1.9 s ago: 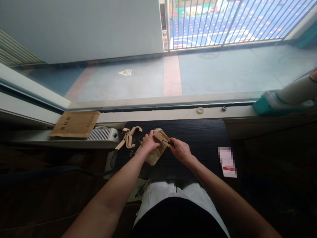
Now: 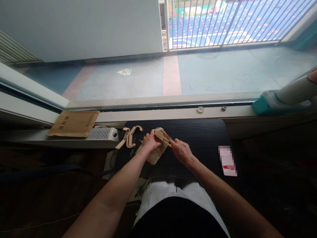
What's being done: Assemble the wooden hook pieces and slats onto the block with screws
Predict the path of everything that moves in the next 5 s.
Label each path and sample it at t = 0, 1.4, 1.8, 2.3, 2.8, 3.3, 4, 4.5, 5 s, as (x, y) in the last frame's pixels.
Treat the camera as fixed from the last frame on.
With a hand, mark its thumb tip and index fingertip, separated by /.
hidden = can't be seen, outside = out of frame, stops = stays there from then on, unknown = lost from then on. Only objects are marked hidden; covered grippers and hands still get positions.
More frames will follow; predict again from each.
wooden block with attached hook piece: (158, 146) (158, 147) (157, 146) (158, 147) (158, 146) (158, 146) (157, 147) (167, 151) (166, 150)
small dark screwdriver: (170, 142) (170, 142) (172, 143) (169, 142) (171, 143) (172, 142) (171, 142) (178, 145) (176, 142)
left hand: (160, 144)/(154, 131) (160, 144)/(154, 131) (160, 144)/(154, 132) (160, 144)/(154, 131) (160, 144)/(154, 131) (160, 144)/(154, 131) (160, 143)/(154, 130) (170, 147)/(167, 138) (170, 159)/(163, 139)
right hand: (173, 145)/(170, 144) (173, 144)/(171, 144) (173, 144)/(171, 141) (171, 145)/(169, 144) (172, 145)/(170, 142) (172, 144)/(170, 141) (171, 144)/(170, 142) (180, 145)/(179, 147) (178, 141)/(179, 144)

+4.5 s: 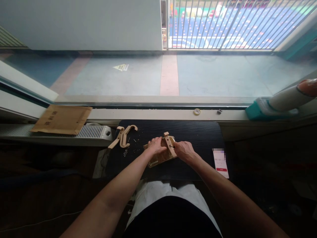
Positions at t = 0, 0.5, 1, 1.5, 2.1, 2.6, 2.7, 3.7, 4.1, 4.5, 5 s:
small dark screwdriver: (173, 147) (171, 144) (170, 145) (166, 140) stops
left hand: (166, 148)/(162, 139) (165, 160)/(159, 140) (165, 161)/(159, 140) (164, 160)/(165, 146) stops
right hand: (175, 147)/(174, 148) (173, 143)/(174, 146) (172, 145)/(173, 147) (166, 143)/(167, 145) (169, 143)/(169, 144) (167, 143)/(167, 143) (168, 143)/(168, 143) (168, 142)/(167, 142) (167, 143)/(167, 142) (167, 142)/(168, 144) (169, 143)/(169, 143)

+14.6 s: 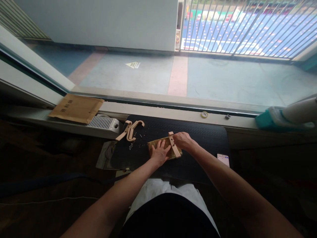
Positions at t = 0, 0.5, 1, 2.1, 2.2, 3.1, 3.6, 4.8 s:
small dark screwdriver: (174, 139) (175, 140) (179, 141) stops
right hand: (176, 141)/(175, 142) (175, 142)/(175, 145) (180, 146)/(179, 149) stops

